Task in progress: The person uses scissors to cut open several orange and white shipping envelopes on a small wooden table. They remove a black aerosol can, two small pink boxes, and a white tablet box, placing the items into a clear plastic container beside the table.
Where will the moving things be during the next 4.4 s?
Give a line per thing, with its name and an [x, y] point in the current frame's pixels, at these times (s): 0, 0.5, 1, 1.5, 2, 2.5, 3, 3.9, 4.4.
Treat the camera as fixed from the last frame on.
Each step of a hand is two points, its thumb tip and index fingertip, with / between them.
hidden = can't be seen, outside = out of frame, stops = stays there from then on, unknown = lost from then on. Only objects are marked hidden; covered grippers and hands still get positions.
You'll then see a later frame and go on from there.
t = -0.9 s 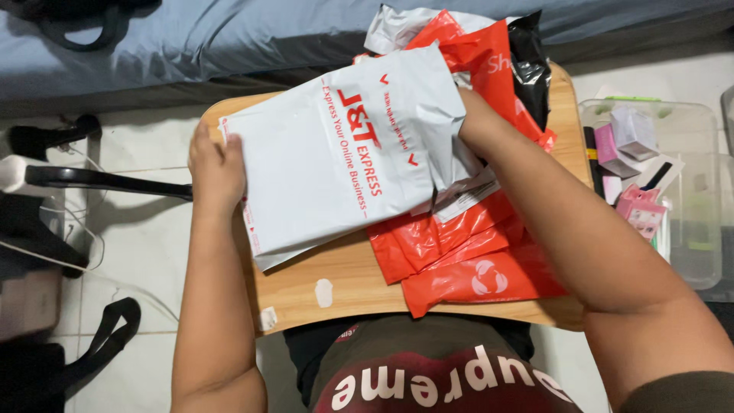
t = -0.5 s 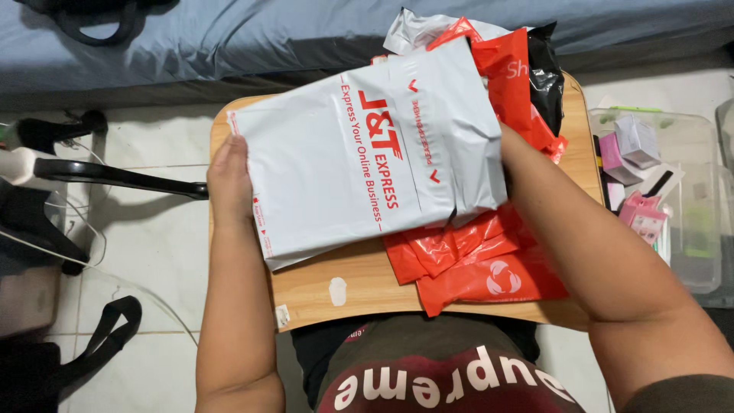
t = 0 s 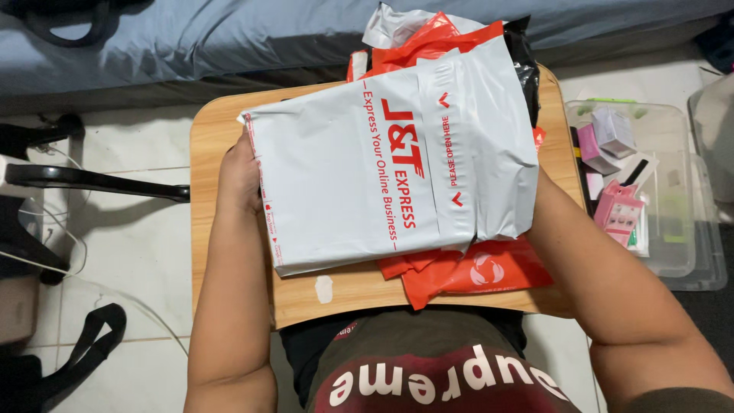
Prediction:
white J&T Express shipping envelope: [390, 163] [353, 162] [343, 153] [338, 159] [345, 165] [249, 172] stops
white Xiaomi tablet box: hidden [509, 145] [478, 142] [536, 145] [587, 127] [483, 122] [394, 143] stops
left hand: [248, 122]/[277, 130] [206, 120]/[215, 128] [320, 143]/[295, 101] [369, 172]/[351, 126] [421, 227]/[410, 164] [307, 146]/[335, 136] [293, 153]/[292, 126] stops
right hand: [454, 125]/[434, 116] [521, 117]/[506, 112] [551, 113]/[529, 109] [648, 128]/[628, 113] [698, 130]/[669, 113] [595, 100]/[552, 85] [492, 115]/[477, 102] [496, 124]/[488, 100] [494, 129]/[492, 99]

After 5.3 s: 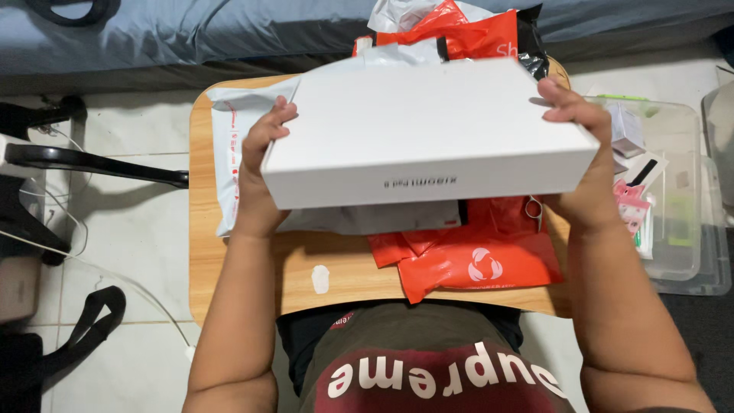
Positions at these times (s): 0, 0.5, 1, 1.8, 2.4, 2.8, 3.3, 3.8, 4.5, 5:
white Xiaomi tablet box: [424, 132] [407, 135] [443, 92] [418, 70] [419, 65] [474, 58] [692, 130] [695, 178] [653, 158] [659, 163]
left hand: [324, 169]/[286, 136] [305, 166]/[286, 169] [303, 133]/[278, 100] [312, 98]/[299, 66] [300, 87]/[318, 90] [338, 68]/[356, 63] [550, 94]/[557, 68] [591, 127]/[603, 114] [587, 169]/[600, 161] [577, 179]/[593, 171]
right hand: [511, 160]/[552, 120] [500, 175]/[527, 164] [546, 127]/[567, 86] [528, 60]/[548, 15] [525, 80]/[518, 66] [593, 90]/[567, 82] outside/[730, 200] [717, 243]/[704, 250] [648, 224]/[625, 210] [619, 231]/[596, 222]

